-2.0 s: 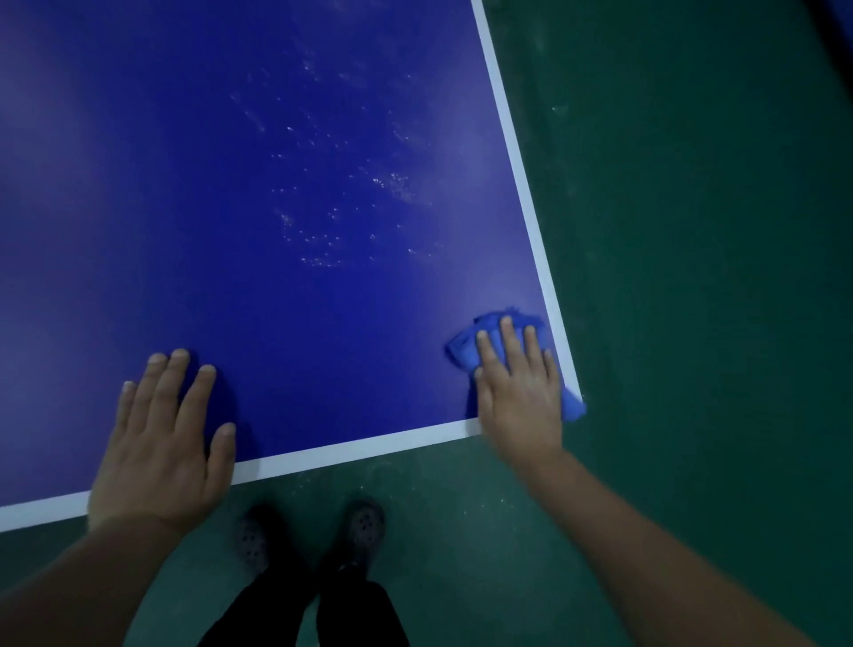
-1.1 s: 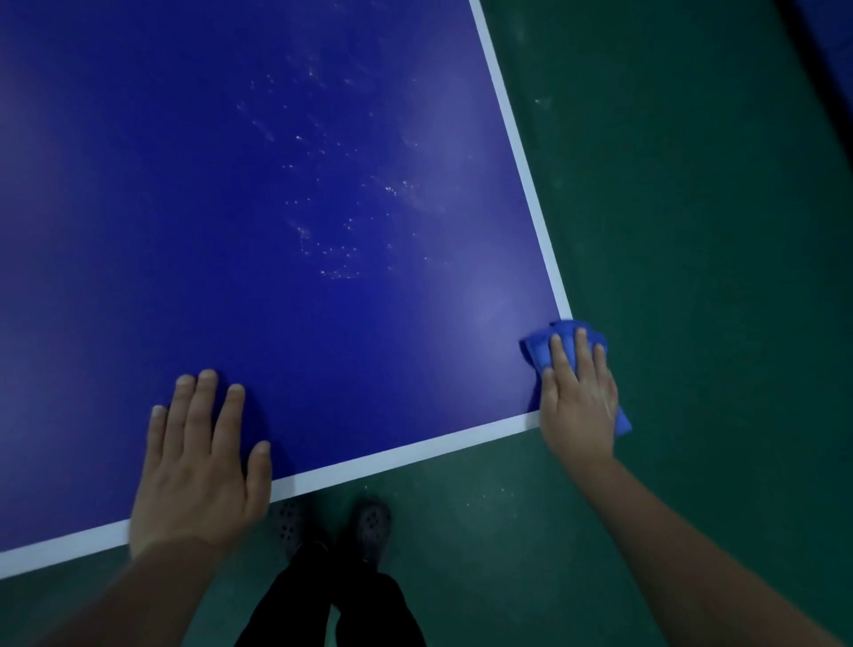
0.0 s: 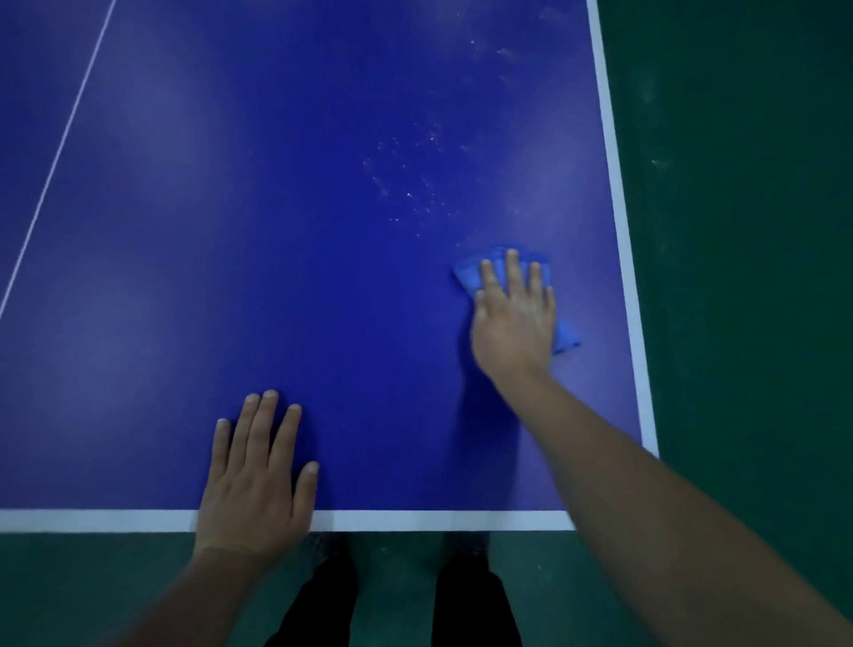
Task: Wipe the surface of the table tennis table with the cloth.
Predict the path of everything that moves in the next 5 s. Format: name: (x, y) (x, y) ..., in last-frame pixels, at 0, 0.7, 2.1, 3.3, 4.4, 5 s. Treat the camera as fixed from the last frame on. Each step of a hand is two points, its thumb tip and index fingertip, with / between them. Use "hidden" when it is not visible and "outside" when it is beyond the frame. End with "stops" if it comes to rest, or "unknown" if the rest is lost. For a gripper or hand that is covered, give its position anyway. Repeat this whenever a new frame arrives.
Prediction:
blue cloth: (513, 291) (612, 257) (618, 318) (525, 256) (556, 245) (577, 164)
left hand: (309, 463)/(285, 411) (433, 447)/(388, 412) (429, 450)/(392, 411) (490, 384)/(440, 375) (488, 386)/(439, 376) (490, 381)/(439, 370)
right hand: (488, 302)/(494, 272) (593, 267)/(585, 241) (593, 327)/(592, 294) (523, 279)/(495, 254) (560, 269)/(531, 254) (571, 185)/(546, 169)

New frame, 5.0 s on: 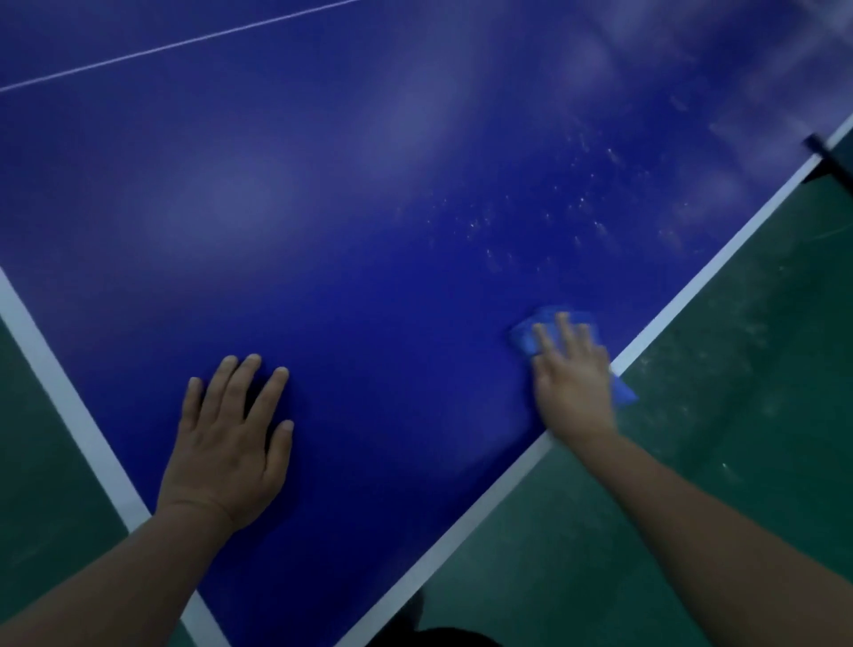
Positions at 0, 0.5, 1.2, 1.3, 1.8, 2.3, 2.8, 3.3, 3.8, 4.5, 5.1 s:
blue cloth: (566, 350) (463, 279) (504, 150) (439, 180) (455, 181) (476, 182) (530, 214) (577, 244) (611, 279) (566, 310) (657, 249)
left hand: (284, 421)/(273, 375) (347, 349)/(307, 317) (353, 350)/(320, 329) (354, 350)/(321, 330) (354, 351)/(320, 331) (356, 348)/(319, 328) (357, 347)/(318, 323) (357, 348)/(317, 323) (356, 350)/(316, 324) (421, 342)/(375, 320) (586, 319)/(539, 302)
right hand: (543, 360)/(543, 332) (449, 307)/(433, 279) (479, 144)/(485, 119) (412, 191)/(404, 164) (440, 199)/(422, 178) (455, 191)/(444, 170) (504, 222)/(497, 198) (558, 246)/(557, 219) (587, 276)/(590, 253) (561, 339)/(537, 318) (654, 269)/(628, 255)

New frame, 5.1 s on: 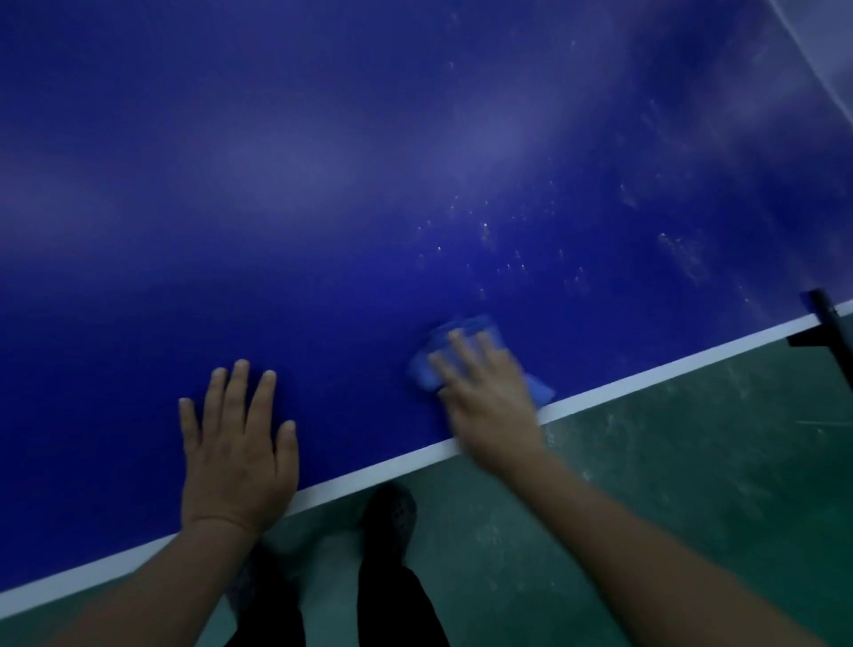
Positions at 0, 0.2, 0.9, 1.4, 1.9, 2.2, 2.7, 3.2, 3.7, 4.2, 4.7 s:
blue cloth: (473, 365) (640, 340) (397, 337) (564, 294) (576, 294) (303, 272) (446, 206) (533, 231) (486, 246) (510, 266) (432, 203)
left hand: (288, 423)/(264, 379) (286, 423)/(265, 381) (285, 422)/(267, 384) (286, 424)/(267, 385) (285, 423)/(266, 382) (284, 424)/(267, 383) (286, 426)/(269, 384) (284, 426)/(268, 384) (283, 422)/(267, 380) (285, 424)/(265, 384) (294, 250)/(273, 212)
right hand: (453, 390)/(438, 359) (622, 323)/(640, 303) (373, 358)/(364, 321) (543, 289)/(553, 266) (547, 289)/(555, 266) (275, 298)/(263, 261) (420, 212)/(422, 181) (503, 225)/(513, 199) (457, 249)/(459, 220) (481, 272)/(483, 244) (413, 224)/(399, 200)

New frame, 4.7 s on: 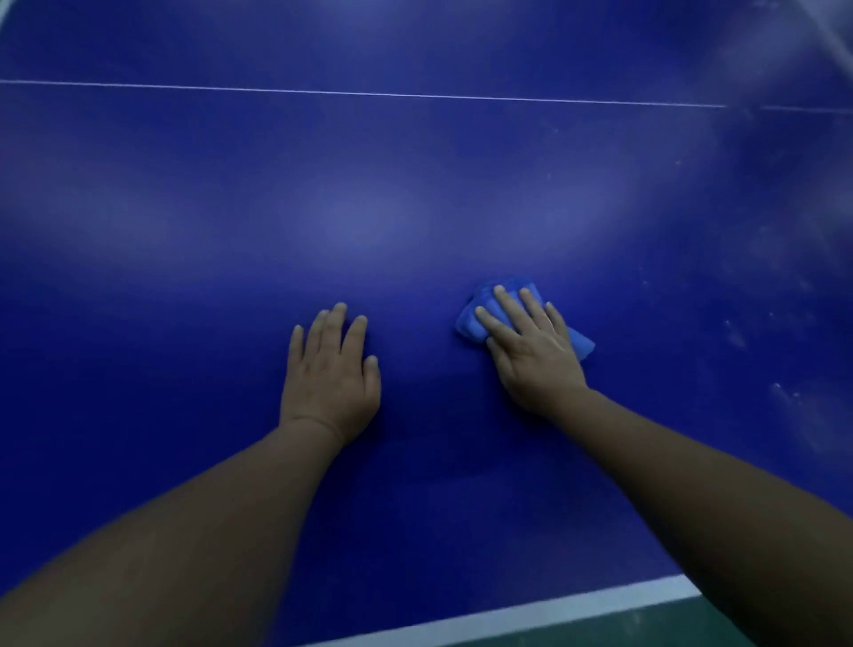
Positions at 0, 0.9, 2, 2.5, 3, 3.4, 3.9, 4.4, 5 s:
blue cloth: (516, 320) (528, 199) (574, 188) (588, 136) (510, 144) (577, 111) (587, 113) (603, 114) (617, 123)
left hand: (370, 355)/(356, 312) (378, 330)/(362, 298) (427, 237)/(399, 216) (428, 240)/(398, 222) (424, 246)/(398, 227) (425, 247)/(397, 228) (428, 244)/(398, 227) stops
right hand: (492, 339)/(481, 311) (514, 212)/(502, 192) (554, 199)/(545, 182) (571, 129)/(574, 113) (488, 149)/(486, 126) (555, 105)/(566, 91) (570, 103)/(576, 90) (589, 106)/(591, 95) (600, 117)/(597, 103)

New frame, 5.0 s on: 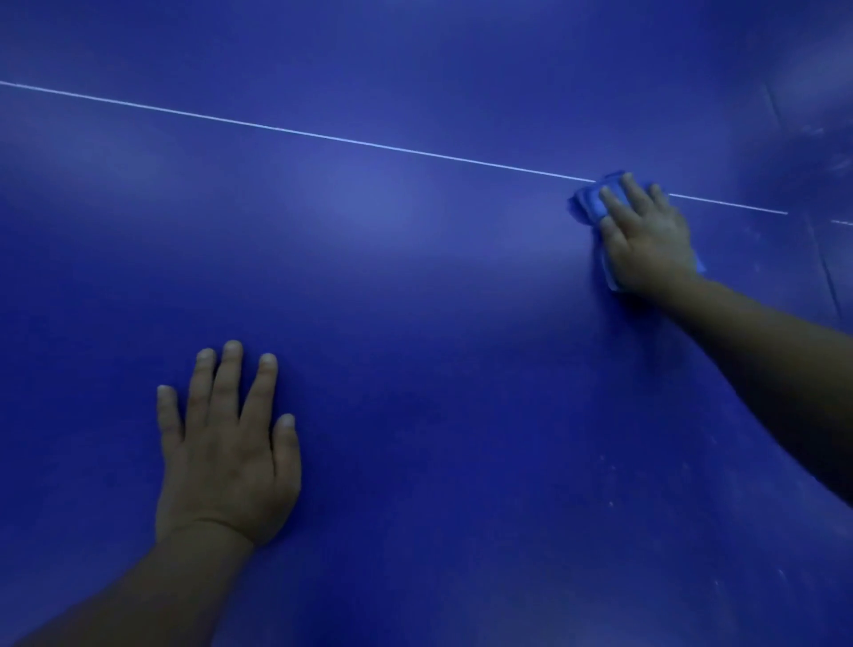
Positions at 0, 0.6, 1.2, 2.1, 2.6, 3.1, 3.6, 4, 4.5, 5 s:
blue cloth: (629, 228) (604, 277) (518, 359) (671, 475) outside outside outside outside outside (604, 500)
left hand: (287, 416)/(260, 360) (286, 415)/(258, 356) (285, 416)/(259, 356) (294, 442)/(260, 381) outside outside outside outside outside outside
right hand: (606, 216)/(608, 189) (576, 283)/(571, 251) (495, 389)/(472, 355) (634, 458)/(633, 413) outside/(664, 592) outside outside outside outside (579, 501)/(593, 446)

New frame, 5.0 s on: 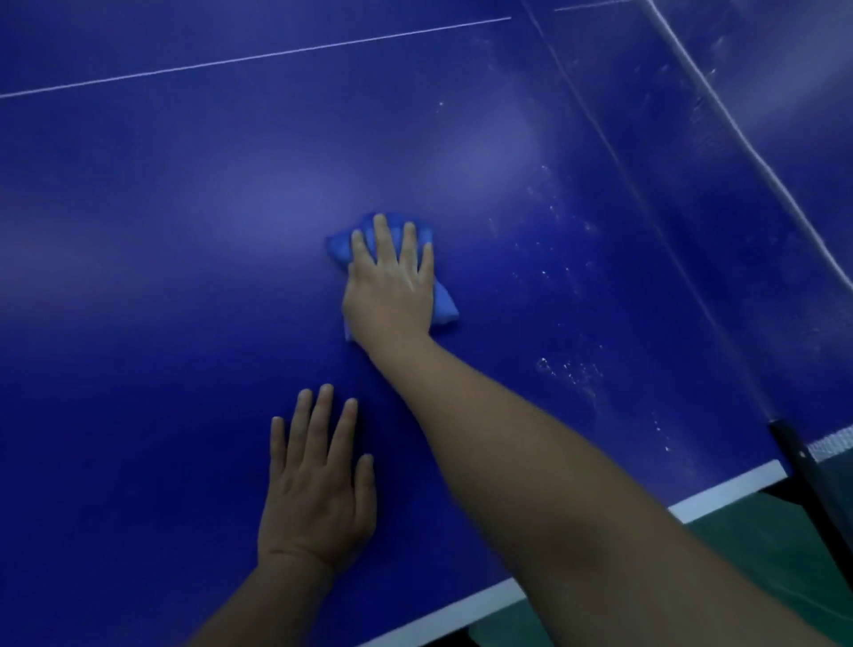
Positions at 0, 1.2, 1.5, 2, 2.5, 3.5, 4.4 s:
blue cloth: (386, 271) (557, 432) (554, 426) (678, 451) (705, 430) (670, 415) (436, 364)
left hand: (365, 455)/(348, 404) (367, 455)/(345, 399) (367, 455)/(344, 400) (368, 454)/(344, 399) (368, 455)/(345, 401) (368, 454)/(347, 401) (339, 443)/(315, 413)
right hand: (359, 274)/(362, 233) (535, 430)/(541, 393) (531, 419)/(541, 383) (659, 427)/(685, 406) (682, 403)/(701, 376) (639, 394)/(657, 365) (455, 393)/(410, 392)

